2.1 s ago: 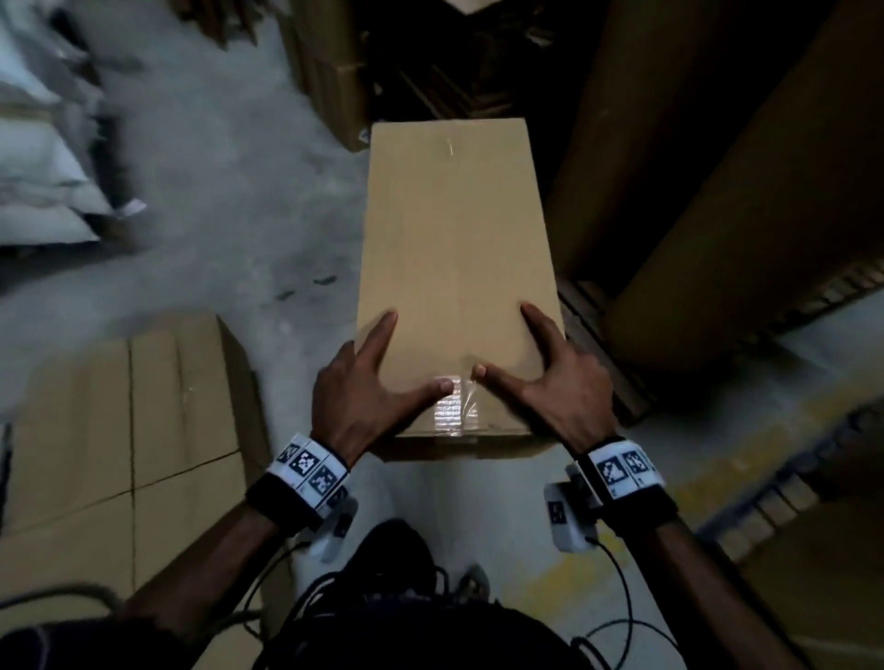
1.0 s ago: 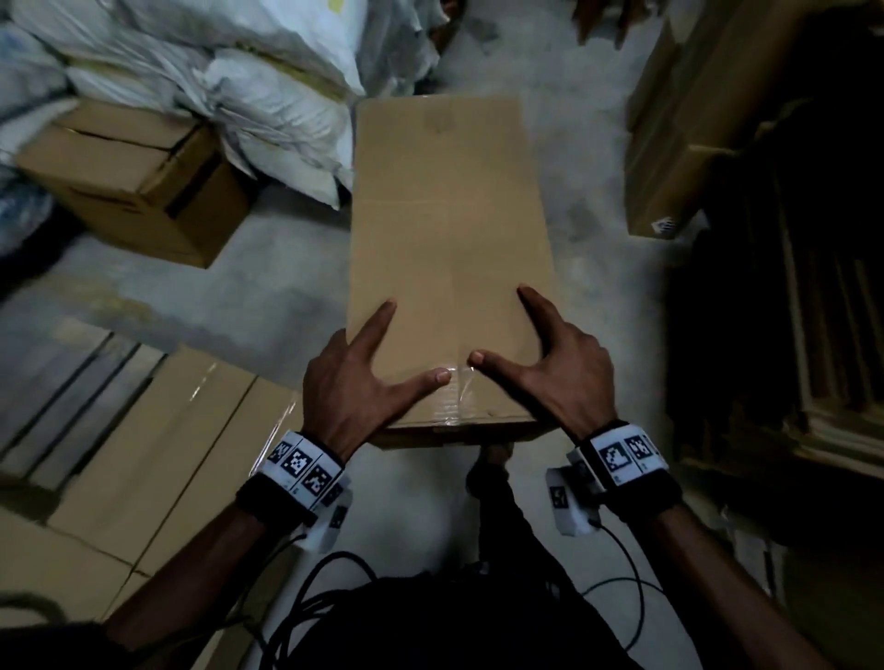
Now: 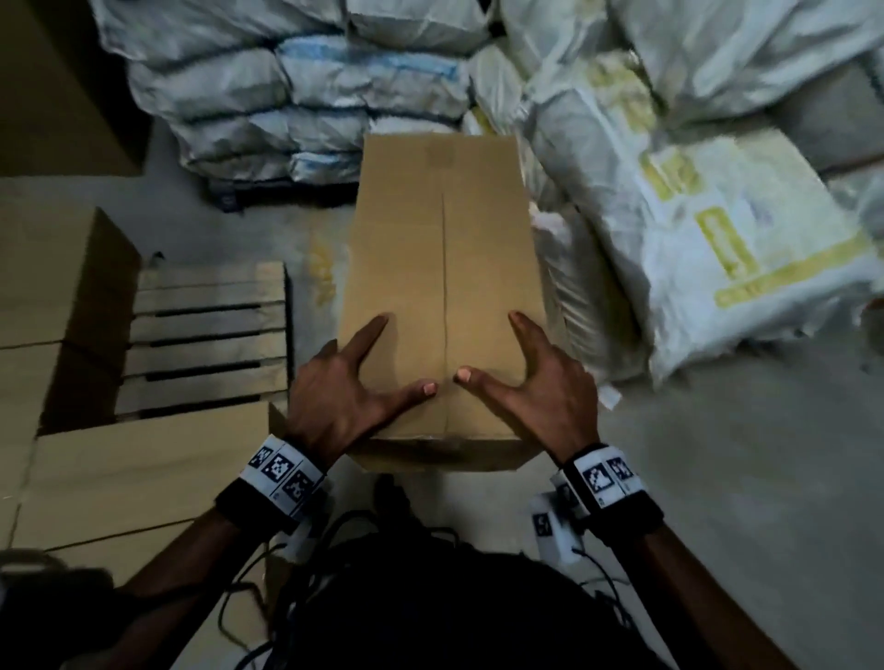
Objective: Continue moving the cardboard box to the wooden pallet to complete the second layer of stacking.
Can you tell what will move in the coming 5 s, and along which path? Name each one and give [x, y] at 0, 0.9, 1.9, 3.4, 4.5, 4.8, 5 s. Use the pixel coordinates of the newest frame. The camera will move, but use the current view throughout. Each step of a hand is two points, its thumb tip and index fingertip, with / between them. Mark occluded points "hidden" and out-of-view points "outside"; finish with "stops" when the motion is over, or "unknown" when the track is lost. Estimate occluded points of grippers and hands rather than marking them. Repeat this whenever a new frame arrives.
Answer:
taped brown cardboard box: [445, 293] [234, 99] [141, 264] [207, 366] [186, 371] [175, 372] [175, 373]
left hand: [433, 380]/[380, 310] [299, 105]/[229, 111] [200, 242]/[160, 277] [267, 369]/[257, 383] [288, 393]/[259, 406] [277, 395]/[259, 403] [279, 394]/[253, 402]
right hand: [463, 368]/[518, 307] [309, 90]/[300, 65] [195, 217]/[178, 215] [269, 335]/[245, 325] [285, 335]/[233, 332] [275, 335]/[222, 333] [275, 335]/[222, 333]

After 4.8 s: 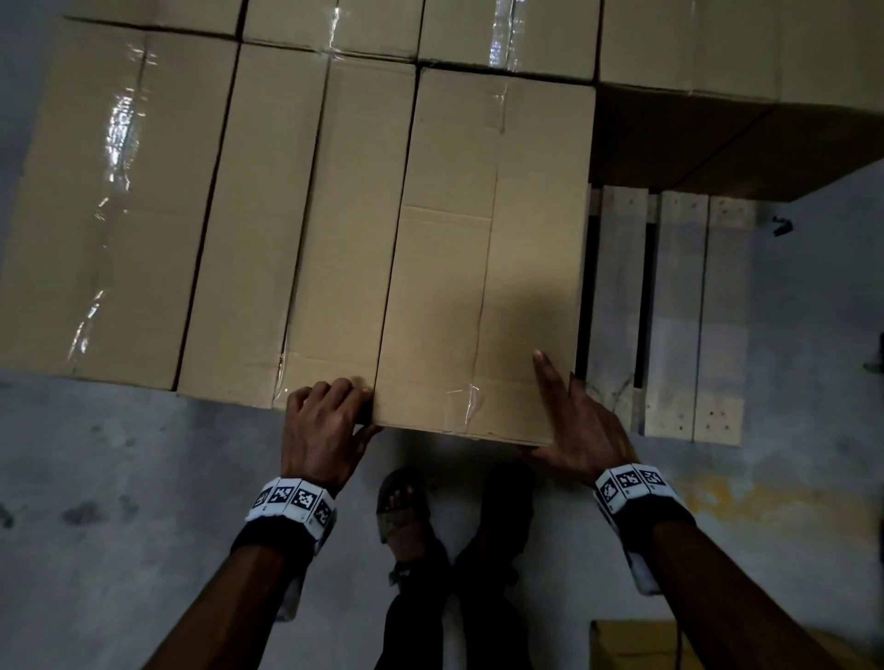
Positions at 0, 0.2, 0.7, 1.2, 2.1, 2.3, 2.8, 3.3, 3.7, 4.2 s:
taped brown cardboard box: [488, 253] [487, 253] [486, 254] [487, 255] [486, 251] [500, 236] stops
left hand: [375, 434]/[364, 400] [379, 438]/[370, 389] [380, 442]/[393, 344] [380, 442]/[393, 347] [387, 463]/[397, 394] [393, 551]/[382, 454] unknown
right hand: [519, 452]/[543, 349] [519, 451]/[543, 349] [522, 452]/[543, 348] [522, 452]/[542, 348] [536, 465]/[583, 362] [593, 522]/[643, 381] unknown

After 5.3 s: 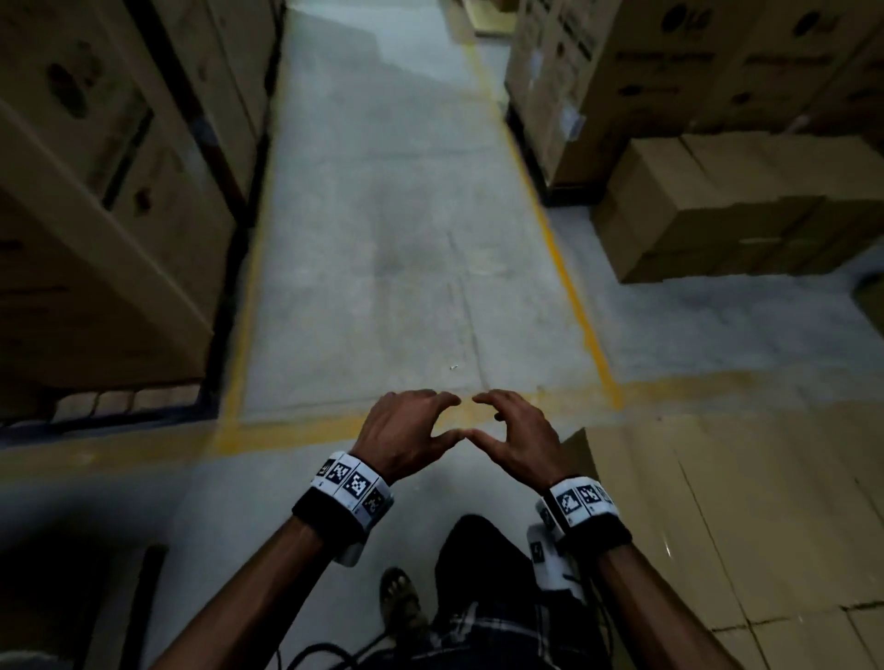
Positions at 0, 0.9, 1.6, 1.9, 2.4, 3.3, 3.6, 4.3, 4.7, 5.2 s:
left hand: [468, 429]/[459, 397] [593, 177]/[594, 173] [731, 134]/[734, 137] [791, 132]/[796, 133] outside outside outside outside outside outside
right hand: [467, 429]/[474, 398] [596, 184]/[610, 177] [732, 141]/[747, 140] [795, 134]/[810, 136] outside outside outside outside outside outside

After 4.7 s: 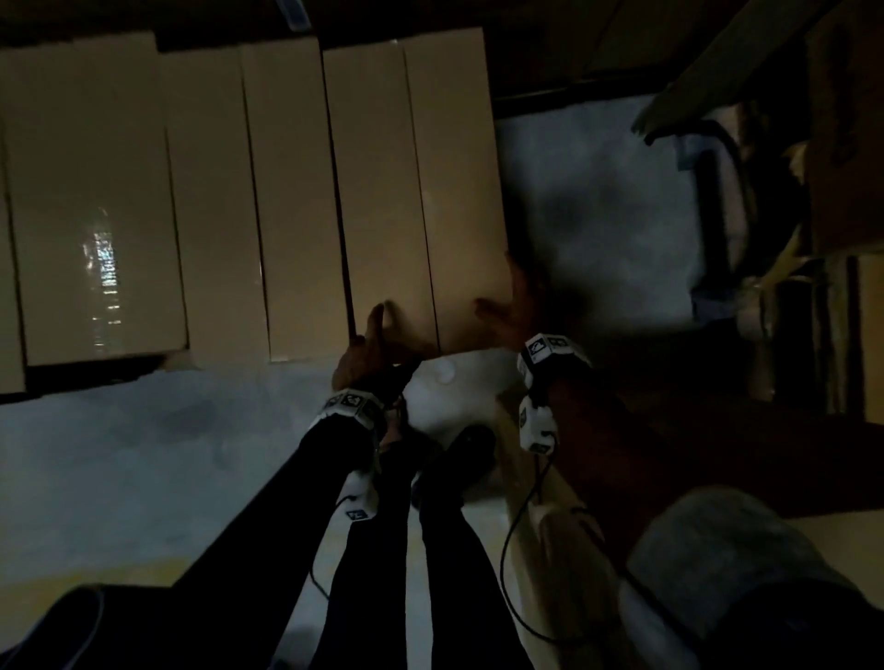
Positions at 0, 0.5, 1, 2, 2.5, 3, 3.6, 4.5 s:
taped brown cardboard box: [418, 196] [422, 196] [432, 208] [436, 111] hidden hidden hidden hidden
left hand: [421, 357]/[380, 303] [433, 355]/[388, 308] [441, 329]/[396, 282] [455, 346]/[306, 169] unknown
right hand: [475, 301]/[515, 254] [467, 320]/[509, 266] [474, 309]/[509, 252] [499, 271]/[635, 100] unknown

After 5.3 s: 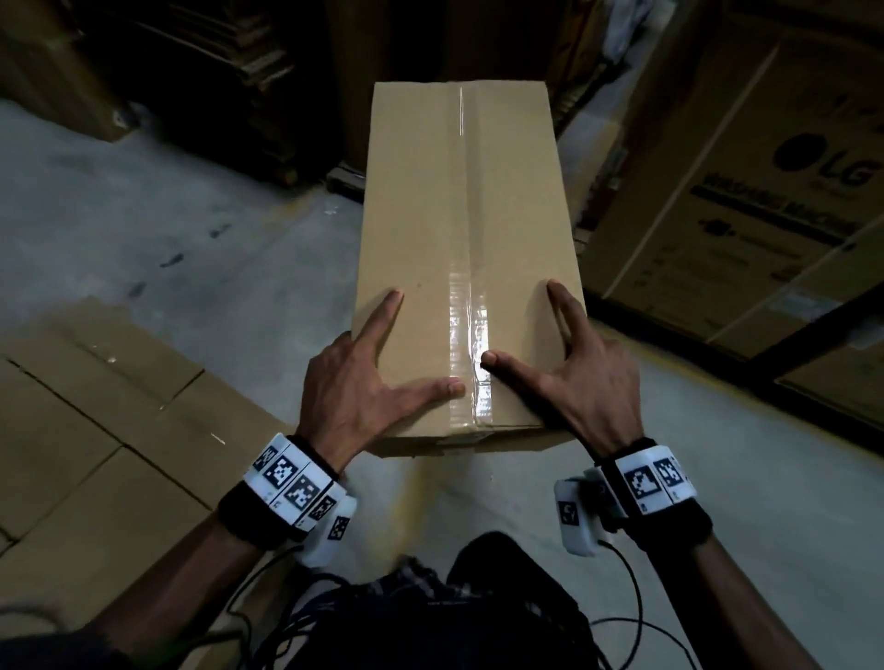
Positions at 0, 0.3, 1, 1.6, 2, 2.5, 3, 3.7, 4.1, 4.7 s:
taped brown cardboard box: [467, 267] [419, 157] [251, 5] outside outside outside outside outside outside outside
left hand: [465, 382]/[394, 284] [424, 232]/[364, 177] [287, 55]/[221, 34] outside outside outside outside outside outside outside
right hand: [489, 352]/[553, 279] [439, 208]/[484, 165] [286, 33]/[294, 5] outside outside outside outside outside outside outside

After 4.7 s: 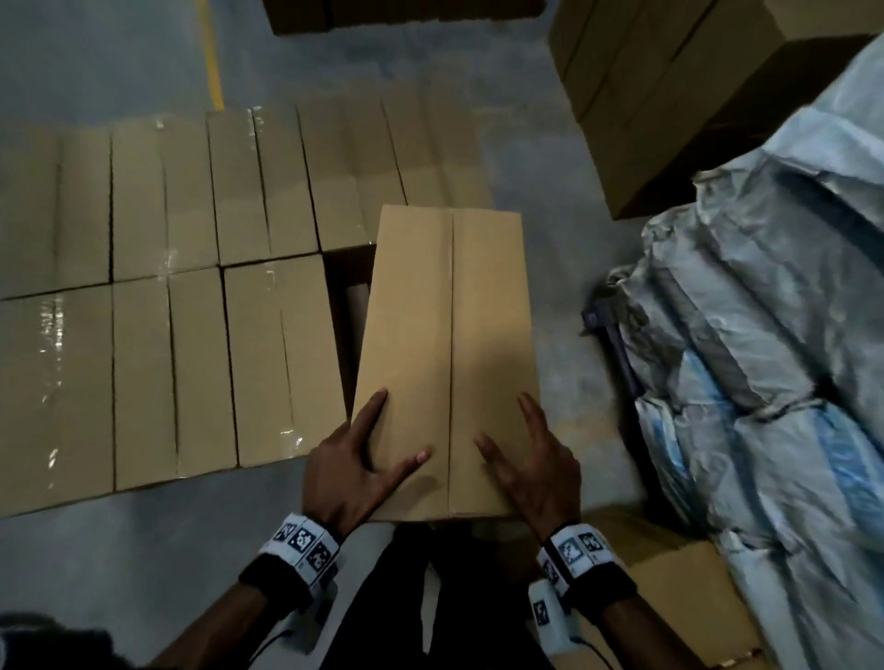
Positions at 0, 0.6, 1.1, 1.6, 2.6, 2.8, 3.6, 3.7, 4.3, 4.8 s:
taped brown cardboard box: [450, 359] [406, 350] [394, 352] [391, 354] [387, 351] [384, 346] [381, 335] stops
left hand: [427, 453]/[383, 385] [401, 430]/[375, 403] [392, 424]/[369, 406] [396, 451]/[376, 427] [371, 471]/[348, 414] [369, 462]/[348, 414] [355, 453]/[348, 406] [356, 450]/[349, 406] [355, 448]/[347, 404] [370, 443]/[348, 406]
right hand: [481, 434]/[520, 391] [442, 402]/[463, 376] [428, 403]/[447, 376] [422, 400]/[445, 373] [439, 448]/[430, 389] [438, 442]/[427, 381] [433, 427]/[423, 368] [433, 427]/[422, 367] [435, 427]/[422, 367] [424, 416]/[432, 363]

